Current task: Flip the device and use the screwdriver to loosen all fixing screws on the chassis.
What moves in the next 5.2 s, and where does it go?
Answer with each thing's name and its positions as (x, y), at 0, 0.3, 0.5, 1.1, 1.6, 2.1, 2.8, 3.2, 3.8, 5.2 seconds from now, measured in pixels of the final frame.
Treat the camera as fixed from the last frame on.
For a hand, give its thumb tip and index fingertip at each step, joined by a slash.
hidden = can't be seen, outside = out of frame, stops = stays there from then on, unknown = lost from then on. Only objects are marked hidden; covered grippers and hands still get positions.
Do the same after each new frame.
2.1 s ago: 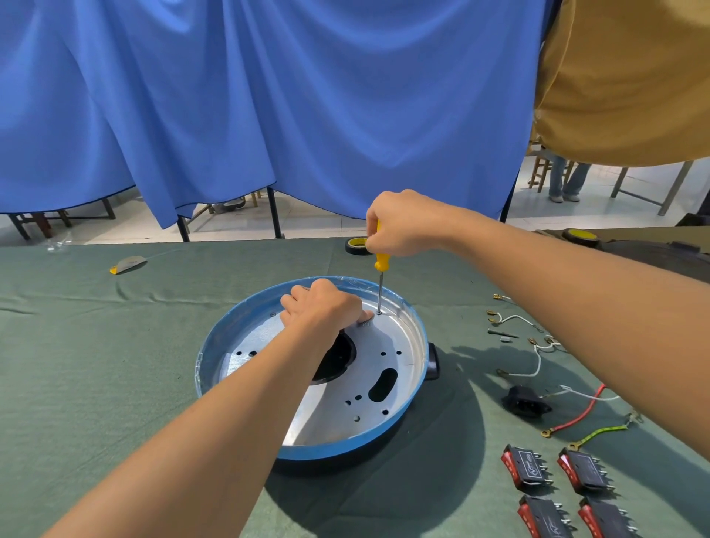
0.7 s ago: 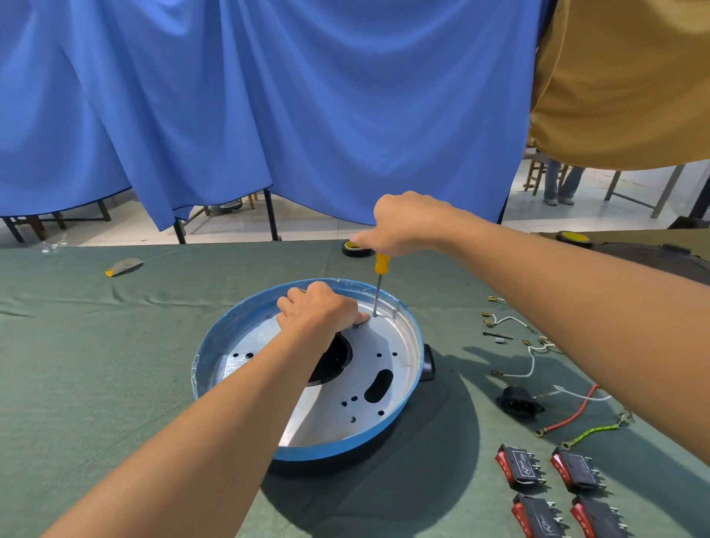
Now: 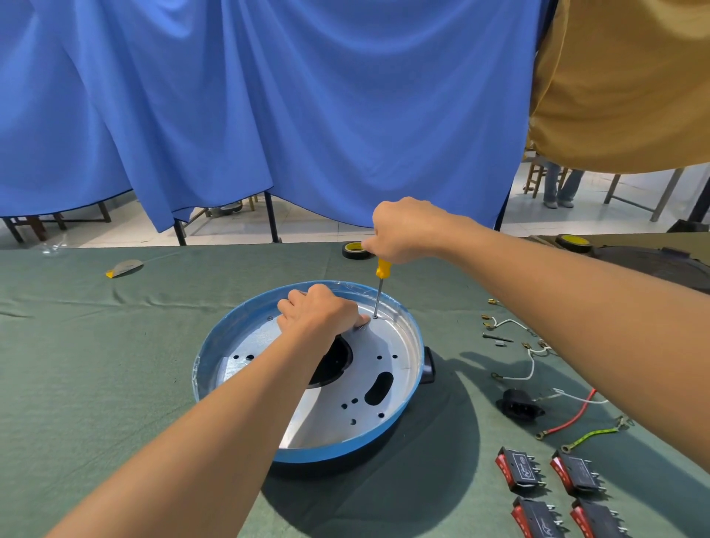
right hand: (374, 242)/(393, 244) (355, 239)/(391, 244) (373, 249)/(378, 252) (368, 244)/(377, 251) (356, 242)/(386, 243) (370, 235)/(387, 243) (368, 240)/(386, 249) (371, 246)/(377, 247) (358, 240)/(390, 247) (366, 242)/(391, 242)

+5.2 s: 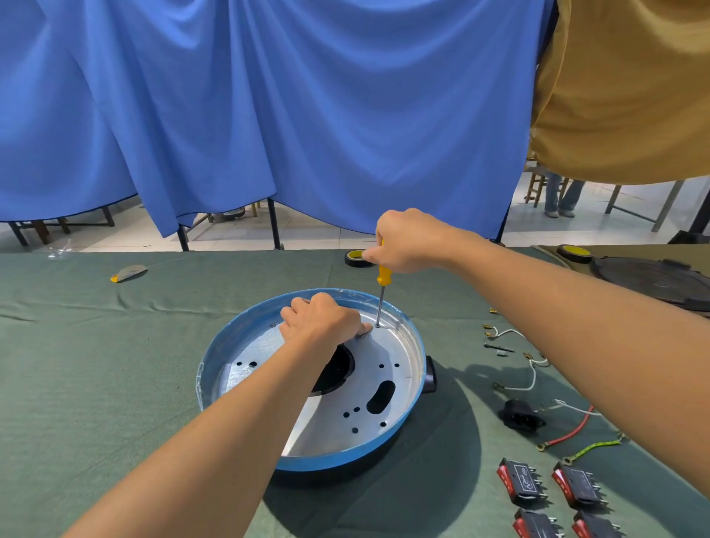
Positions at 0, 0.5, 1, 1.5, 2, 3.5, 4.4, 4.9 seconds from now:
yellow-handled screwdriver: (384, 280) (383, 279) (386, 281) (379, 280) (383, 282) (420, 300) (423, 307) (425, 311)
left hand: (364, 318)/(328, 312) (364, 319)/(326, 312) (368, 318)/(344, 312) (375, 318)/(378, 320) (381, 310)/(372, 310) (378, 313)/(373, 312) (364, 315)/(368, 328) (371, 309)/(375, 314)
right hand: (368, 251)/(393, 251) (376, 257)/(383, 258) (370, 256)/(387, 253) (357, 262)/(354, 240) (376, 264)/(369, 246) (427, 293)/(421, 285) (425, 291)/(432, 301) (432, 296)/(442, 308)

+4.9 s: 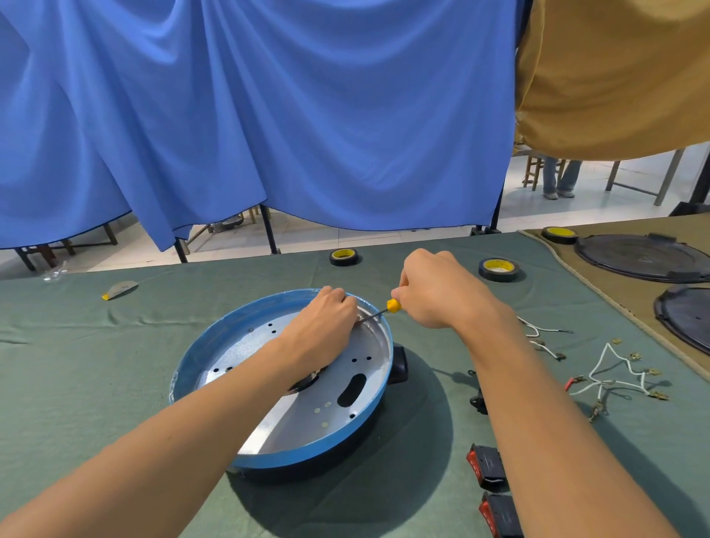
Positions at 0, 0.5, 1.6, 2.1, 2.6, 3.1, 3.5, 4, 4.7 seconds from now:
left hand: (346, 307)/(353, 312) (354, 308)/(348, 307) (352, 310)/(357, 310) (358, 307)/(356, 304) (361, 310)/(358, 310) (362, 314)/(350, 317) (359, 310)/(339, 318) (363, 314)/(351, 316) (362, 312)/(351, 314)

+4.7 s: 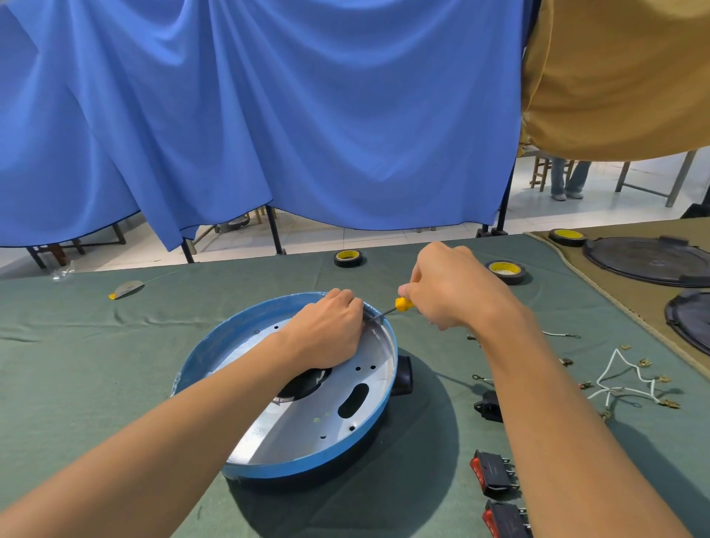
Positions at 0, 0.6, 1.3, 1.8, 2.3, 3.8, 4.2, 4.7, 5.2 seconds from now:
yellow-handled screwdriver: (403, 304) (404, 302) (407, 301) (407, 300) (407, 300) (381, 277) (376, 275) (368, 280) (362, 283)
left hand: (365, 314)/(354, 317) (370, 312)/(358, 315) (359, 321)/(365, 310) (368, 317)/(350, 322) (368, 317)/(374, 319) (362, 329)/(362, 329) stops
right hand: (408, 286)/(418, 298) (410, 287)/(425, 299) (411, 284)/(424, 298) (415, 283)/(424, 295) (417, 284)/(424, 296) (379, 263)/(377, 245) (368, 261)/(365, 242) (359, 268)/(360, 256) (361, 270)/(364, 263)

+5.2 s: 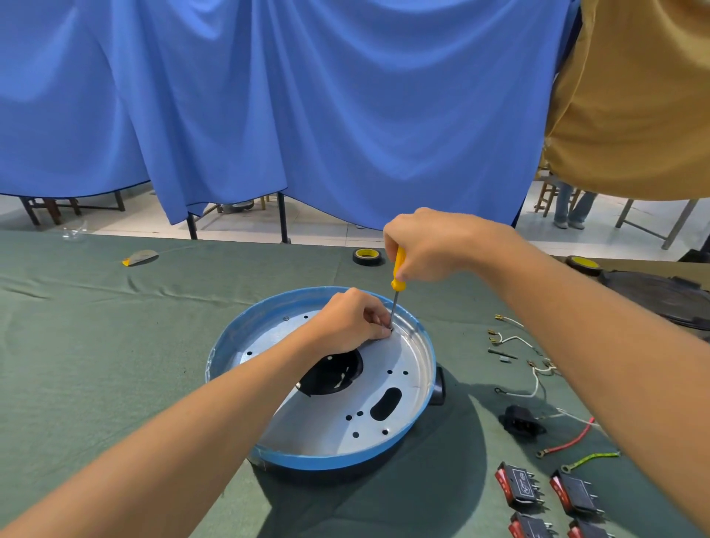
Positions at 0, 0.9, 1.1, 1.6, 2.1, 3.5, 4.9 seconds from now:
yellow-handled screwdriver: (398, 283) (396, 283) (395, 282) (398, 282) (399, 281) (395, 281) (434, 258)
right hand: (401, 270)/(402, 263) (364, 265)/(401, 261) (388, 266)/(393, 263) (378, 251)/(408, 255) (386, 256)/(404, 264) (386, 260)/(394, 263) (428, 245)/(434, 243)

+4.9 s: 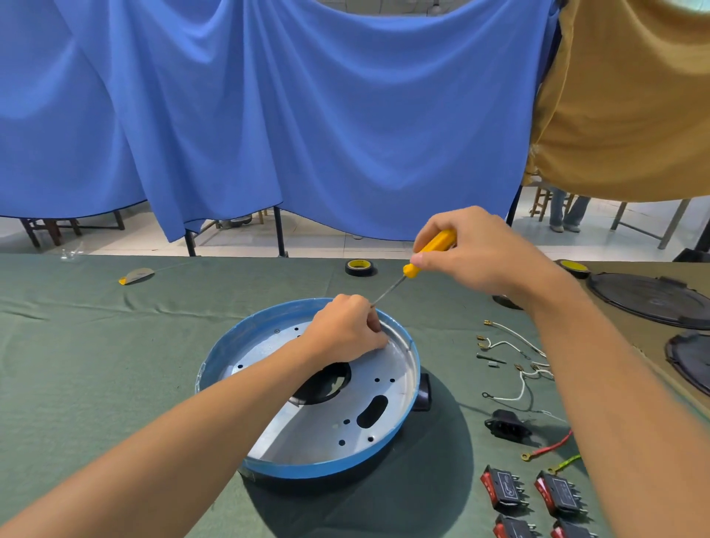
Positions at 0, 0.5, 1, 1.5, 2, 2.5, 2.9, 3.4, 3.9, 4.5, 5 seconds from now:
yellow-handled screwdriver: (414, 267) (476, 278) (468, 294) (477, 339) (453, 321) (407, 271) (386, 282) (371, 281) (380, 258) (428, 315) (409, 349)
round blue electric cooker chassis: (309, 387) (311, 388) (311, 388) (303, 386) (304, 388) (313, 385) (314, 383) (308, 377) (307, 376) (294, 368) (269, 367)
left hand: (386, 332)/(382, 333) (386, 307)/(382, 311) (420, 289)/(415, 305) (404, 311)/(397, 317) (372, 304)/(371, 294) (354, 337)/(338, 299) (344, 339)/(333, 313) (333, 330)/(323, 300) (332, 331)/(321, 303) (318, 321)/(302, 298) (307, 312)/(294, 322)
right hand: (408, 255)/(414, 253) (467, 231)/(475, 260) (424, 303)/(423, 302) (482, 358)/(476, 349) (458, 338)/(469, 341) (402, 239)/(404, 222) (375, 254)/(378, 238) (354, 263)/(355, 246) (367, 235)/(370, 214) (416, 316)/(409, 321) (381, 322)/(368, 322)

